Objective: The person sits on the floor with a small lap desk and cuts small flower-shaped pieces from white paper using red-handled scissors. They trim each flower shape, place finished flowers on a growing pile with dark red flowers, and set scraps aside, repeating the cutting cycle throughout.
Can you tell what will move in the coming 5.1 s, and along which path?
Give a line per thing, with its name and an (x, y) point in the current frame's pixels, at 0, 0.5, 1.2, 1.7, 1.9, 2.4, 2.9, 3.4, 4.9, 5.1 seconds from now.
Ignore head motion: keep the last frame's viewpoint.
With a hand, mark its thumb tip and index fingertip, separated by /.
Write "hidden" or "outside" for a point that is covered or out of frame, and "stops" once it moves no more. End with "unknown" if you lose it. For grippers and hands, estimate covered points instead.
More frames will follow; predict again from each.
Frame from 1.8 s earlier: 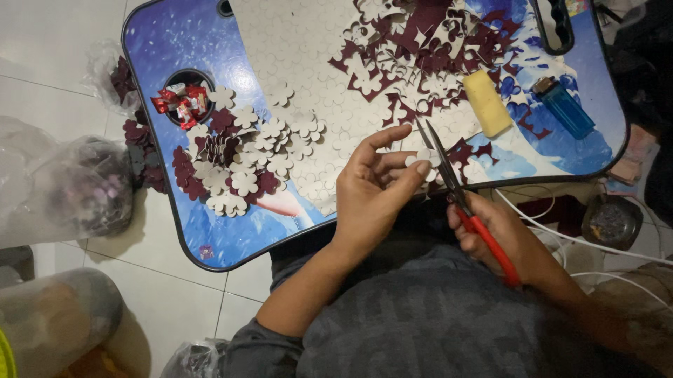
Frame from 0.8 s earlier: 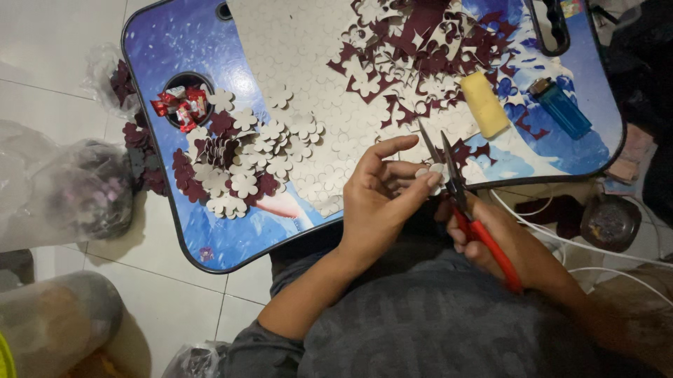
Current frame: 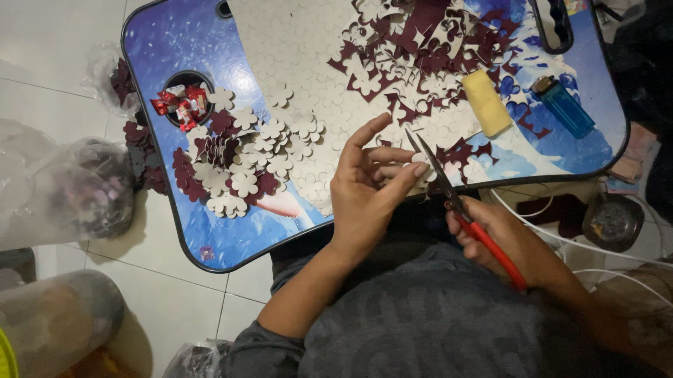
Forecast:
small white paper flower: (423, 170) (425, 164) (425, 167) (421, 171) (419, 170) (432, 172) (445, 175) (445, 173) (433, 177) (429, 175)
left hand: (415, 168)/(385, 117) (424, 171)/(390, 119) (422, 174)/(396, 117) (418, 174)/(386, 111) (418, 170)/(388, 111) (427, 175)/(408, 128) (439, 183)/(434, 180) (442, 181)/(434, 179) (425, 174)/(411, 137) (420, 171)/(401, 132)
right hand: (467, 249)/(455, 232) (468, 246)/(444, 224) (461, 245)/(452, 225) (461, 250)/(465, 236) (459, 252)/(463, 236) (468, 250)/(450, 224) (477, 246)/(437, 217) (470, 241)/(450, 225) stops

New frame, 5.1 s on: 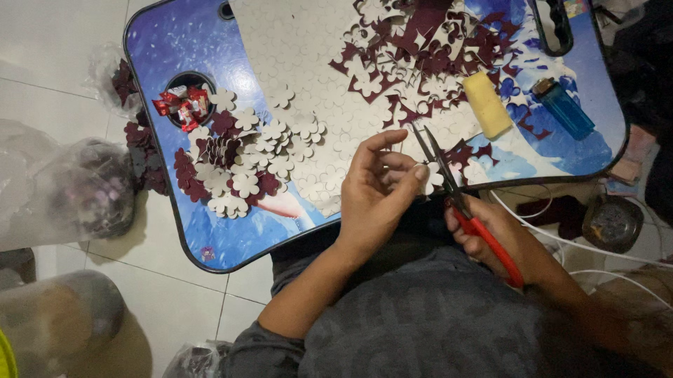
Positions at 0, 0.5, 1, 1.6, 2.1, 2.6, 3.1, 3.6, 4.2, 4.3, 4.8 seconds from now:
red-handled scissors: (459, 202) (457, 203) (464, 200) (460, 201) (459, 201) (477, 183) (480, 181) (481, 179) (472, 175) (471, 177) (461, 183)
small white paper flower: (429, 176) (422, 171) (416, 166) (421, 168) (419, 168) (392, 148) (383, 144) (304, 145) hidden hidden hidden
white and maroon paper strip: (424, 24) (424, 24) (424, 24) (424, 24) (424, 24) (424, 24) (424, 24) (424, 24) (424, 24) (442, 1) (406, 99)
left hand: (420, 173)/(402, 133) (415, 165)/(394, 126) (408, 160)/(389, 119) (414, 162)/(399, 124) (413, 162)/(398, 126) (384, 147)/(354, 109) (372, 146)/(338, 110) (291, 144)/(240, 112) (426, 16)/outside outside (382, 133)/(376, 120)
right hand: (468, 243)/(455, 229) (467, 241)/(459, 234) (461, 236)/(456, 226) (458, 241)/(459, 229) (453, 242)/(466, 234) (492, 208)/(469, 217) (490, 204)/(474, 214) (491, 201)/(473, 211) (489, 198)/(467, 212) (485, 199)/(465, 213) (461, 213)/(455, 217)

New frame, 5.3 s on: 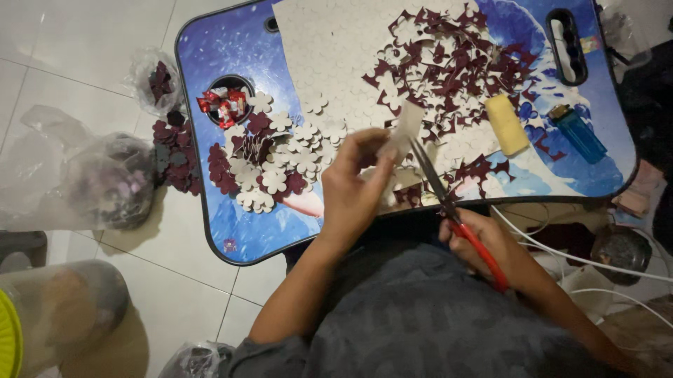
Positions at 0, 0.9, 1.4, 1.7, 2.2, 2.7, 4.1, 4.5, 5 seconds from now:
red-handled scissors: (450, 210) (466, 209) (466, 211) (467, 212) (463, 212) (460, 214) (460, 223) stops
white and maroon paper strip: (402, 133) (442, 156) (445, 156) (447, 156) (440, 158) (439, 157) (442, 177) (440, 181) (440, 182)
left hand: (394, 154)/(381, 128) (435, 183)/(424, 151) (438, 185)/(424, 153) (440, 185)/(425, 151) (433, 183)/(418, 144) (427, 176)/(408, 137) (418, 181)/(388, 131) (412, 178)/(382, 127) (411, 178)/(390, 136)
right hand: (450, 243)/(449, 242) (472, 248)/(441, 225) (468, 251)/(438, 219) (469, 248)/(442, 228) (473, 248)/(446, 236) (464, 251)/(449, 242) (473, 264)/(461, 254) (468, 266)/(470, 260) (466, 266)/(470, 259)

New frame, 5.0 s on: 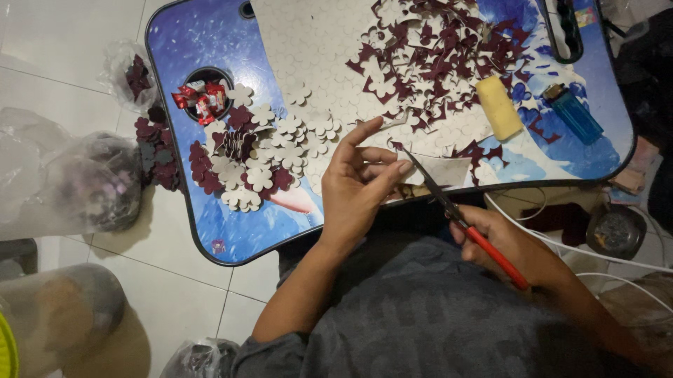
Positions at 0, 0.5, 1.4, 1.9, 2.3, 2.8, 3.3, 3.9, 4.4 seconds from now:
red-handled scissors: (455, 214) (457, 203) (459, 201) (465, 207) stops
white and maroon paper strip: (431, 171) (436, 161) (440, 150) (448, 170) (440, 175) (433, 176) (431, 169) (440, 176) (435, 174)
left hand: (403, 167)/(380, 123) (433, 183)/(426, 163) (434, 171)/(428, 158) (442, 185)/(434, 158) (430, 182)/(419, 152) (416, 175)/(404, 145) (409, 167)/(387, 132) (438, 183)/(414, 134) (431, 179)/(404, 126)
right hand: (462, 253)/(466, 245) (470, 241)/(441, 224) (457, 237)/(443, 223) (487, 248)/(438, 216) (476, 243)/(448, 230) (476, 249)/(456, 237) (468, 249)/(457, 237) (480, 248)/(449, 225) (474, 247)/(448, 227)

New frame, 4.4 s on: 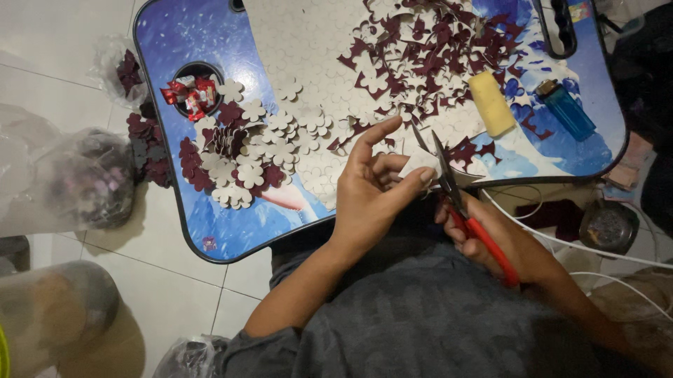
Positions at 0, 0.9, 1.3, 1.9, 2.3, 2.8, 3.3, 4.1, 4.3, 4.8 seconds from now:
white and maroon paper strip: (429, 171) (414, 161) (419, 157) (428, 165) (425, 167) (439, 163) (447, 168) (441, 178) (440, 181) (430, 175)
left hand: (424, 176)/(398, 122) (408, 161)/(377, 115) (414, 165)/(384, 123) (423, 173)/(397, 124) (420, 166)/(397, 117) (432, 171)/(429, 158) (440, 177)/(433, 178) (440, 176)/(436, 168) (442, 180)/(435, 169) (425, 175)/(422, 159)
right hand: (467, 244)/(443, 223) (460, 246)/(453, 233) (453, 239)/(446, 224) (467, 247)/(449, 227) (464, 244)/(453, 229) (479, 246)/(442, 218) (480, 245)/(445, 214) (477, 247)/(434, 209) (478, 248)/(432, 196) (470, 243)/(447, 225)

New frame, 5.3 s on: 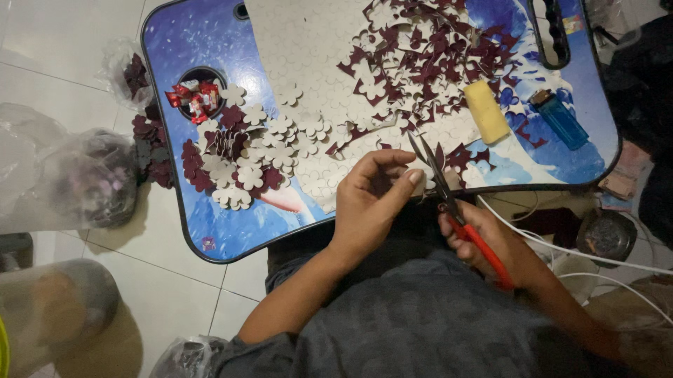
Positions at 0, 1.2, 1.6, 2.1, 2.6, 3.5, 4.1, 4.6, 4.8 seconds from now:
white and maroon paper strip: (420, 178) (425, 178) (421, 176) (422, 169) (431, 176) (420, 173) (418, 172) (433, 177) (436, 176)
left hand: (414, 177)/(412, 160) (426, 188)/(406, 139) (417, 179)/(394, 133) (417, 173)/(394, 134) (428, 186)/(406, 142) (410, 174)/(383, 127) (413, 175)/(394, 139) (431, 189)/(424, 176) (435, 191)/(424, 192)
right hand: (461, 247)/(449, 232) (473, 252)/(443, 230) (465, 249)/(450, 233) (459, 245)/(447, 232) (471, 255)/(436, 221) (462, 255)/(451, 237) (455, 256)/(449, 237) (471, 250)/(441, 230) (468, 249)/(439, 228)

